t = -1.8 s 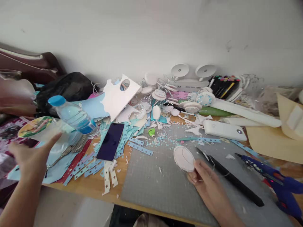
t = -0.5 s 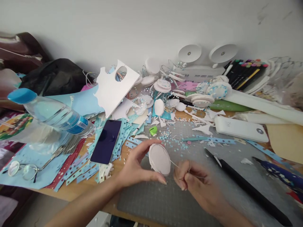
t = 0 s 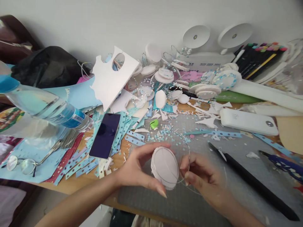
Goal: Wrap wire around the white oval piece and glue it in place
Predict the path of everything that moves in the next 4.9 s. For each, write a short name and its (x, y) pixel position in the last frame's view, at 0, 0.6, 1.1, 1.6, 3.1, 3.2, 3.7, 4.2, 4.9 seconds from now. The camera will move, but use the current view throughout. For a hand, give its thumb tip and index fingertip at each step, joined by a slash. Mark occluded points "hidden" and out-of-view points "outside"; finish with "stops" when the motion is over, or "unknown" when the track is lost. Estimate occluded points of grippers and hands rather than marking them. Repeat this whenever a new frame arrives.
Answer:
left hand: (163, 212)/(170, 146) (162, 214)/(170, 147) (167, 190)/(170, 143) (158, 174)/(170, 142) (157, 153)/(149, 170) (158, 155)/(149, 171) (166, 200)/(171, 142) (165, 203)/(171, 145) (164, 198)/(173, 144)
right hand: (183, 173)/(181, 173) (180, 175)/(178, 170) (181, 177)/(181, 161) (185, 169)/(176, 154) (182, 181)/(177, 164) (181, 178)/(177, 165) (184, 176)/(180, 166) (191, 187)/(180, 163) (182, 178)/(182, 162)

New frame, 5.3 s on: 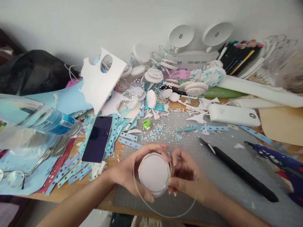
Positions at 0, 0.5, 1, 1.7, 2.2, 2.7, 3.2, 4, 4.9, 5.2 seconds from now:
white oval foam piece with wire: (154, 173) (148, 154) (150, 167) (147, 184) (148, 171) (148, 196) (150, 178) (151, 183) (148, 189) (146, 177)
left hand: (151, 214)/(165, 150) (159, 170)/(153, 138) (158, 174)/(159, 150) (163, 197)/(164, 167) (160, 205)/(157, 149) outside/(172, 183) (155, 215)/(165, 164) (153, 224)/(163, 174) (144, 209)/(160, 179) (152, 202)/(158, 160)
right hand: (168, 181)/(175, 167) (183, 162)/(175, 165) (175, 191)/(171, 182) (160, 188)/(150, 186) unknown

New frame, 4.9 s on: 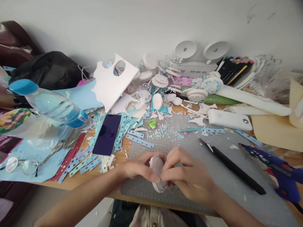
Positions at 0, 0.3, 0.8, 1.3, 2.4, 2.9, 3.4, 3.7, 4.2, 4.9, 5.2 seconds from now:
white oval foam piece with wire: (158, 173) (156, 163) (160, 164) (157, 163) (157, 162) (158, 164) (160, 163) (159, 158) (165, 161) (162, 170) (162, 169)
left hand: (156, 188)/(167, 168) (162, 184)/(166, 152) (168, 177)/(173, 149) (170, 187)/(167, 148) (168, 187)/(171, 153) (168, 193)/(172, 151) (169, 188)/(169, 138) (166, 175)/(168, 140) (160, 159)/(163, 147) (162, 154)/(162, 159) (160, 157)/(168, 151)
right hand: (168, 171)/(162, 182) (171, 163)/(165, 159) (170, 167)/(168, 166) (174, 174)/(164, 171) (175, 171)/(165, 179) (178, 179)/(167, 168) (172, 171)/(175, 146) (167, 164)/(177, 144) (170, 169)/(177, 147) (169, 177)/(170, 161) (171, 177)/(178, 159)

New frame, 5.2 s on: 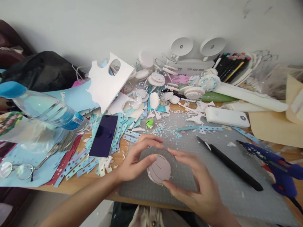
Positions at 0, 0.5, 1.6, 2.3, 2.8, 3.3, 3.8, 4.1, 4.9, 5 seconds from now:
white oval foam piece with wire: (159, 170) (161, 168) (161, 157) (164, 160) (152, 168) (145, 143) (151, 152) (154, 155) (157, 156) (157, 156)
teal tweezers: (188, 129) (188, 129) (188, 129) (188, 129) (188, 129) (187, 121) (195, 139) (195, 144) (181, 150) (179, 150)
black craft knife: (230, 164) (230, 164) (230, 164) (230, 164) (252, 171) (241, 168) (232, 166) stops
left hand: (157, 158)/(164, 151) (159, 160)/(163, 155) (164, 179)/(168, 143) (166, 182)/(162, 149) (150, 183)/(150, 154) (138, 133)/(156, 136) (151, 142)/(160, 140) (157, 149)/(165, 146) (162, 149)/(164, 149) (161, 148)/(164, 149)
right hand: (168, 178)/(175, 159) (169, 176)/(174, 159) (183, 172)/(198, 152) (215, 160)/(214, 153) (217, 147)/(206, 141) (190, 124)/(187, 122) (186, 137)/(183, 136) (184, 143)/(182, 140) (179, 152)/(176, 149) (178, 154)/(175, 151)

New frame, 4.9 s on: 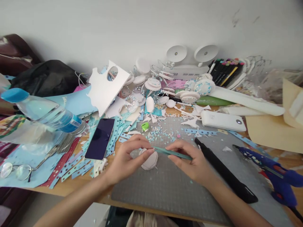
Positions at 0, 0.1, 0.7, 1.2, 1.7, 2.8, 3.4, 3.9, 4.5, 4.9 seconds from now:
white oval foam piece with wire: (149, 159) (149, 159) (149, 159) (149, 155) (150, 149) (148, 145) (150, 146) (153, 154) stops
teal tweezers: (171, 153) (169, 153) (196, 133) (197, 130) (194, 135) (199, 138) (196, 144) (191, 153) (191, 149) (189, 149)
left hand: (152, 152)/(155, 152) (151, 151)/(154, 152) (120, 139)/(123, 135) (152, 170)/(154, 141) (152, 164)/(149, 132) (143, 151)/(148, 136) (147, 156)/(149, 137) (150, 166)/(155, 144) (146, 155)/(150, 140) (145, 155)/(149, 142)
right hand: (170, 156)/(167, 153) (168, 157)/(165, 154) (193, 135)/(189, 130) (200, 125)/(194, 129) (189, 135)/(189, 136) (188, 141)/(188, 140) (182, 145)/(182, 148) (180, 153)/(178, 152) (180, 151)/(180, 152) (180, 149)/(180, 152)

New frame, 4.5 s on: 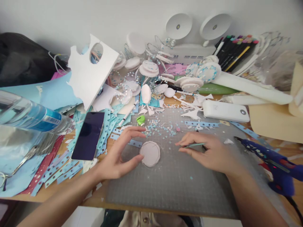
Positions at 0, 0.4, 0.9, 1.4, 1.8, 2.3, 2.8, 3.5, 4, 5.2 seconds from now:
teal tweezers: (193, 145) (190, 145) (174, 151) (169, 151) (178, 154) (181, 156) (182, 160) (185, 148) outside outside
left hand: (142, 156)/(146, 138) (140, 157)/(145, 141) (151, 168)/(155, 156) (147, 167)/(151, 163) (147, 165)/(149, 162) (145, 161)/(149, 160) (146, 160)/(149, 159) (142, 156)/(147, 157) (148, 212)/outside (114, 214)/outside
right hand: (180, 148)/(181, 149) (180, 146)/(181, 150) (172, 149)/(175, 152) (167, 150)/(169, 152) (172, 155)/(174, 154) (172, 159)/(174, 157) (172, 161)/(174, 159) (180, 147)/(184, 148) outside unknown

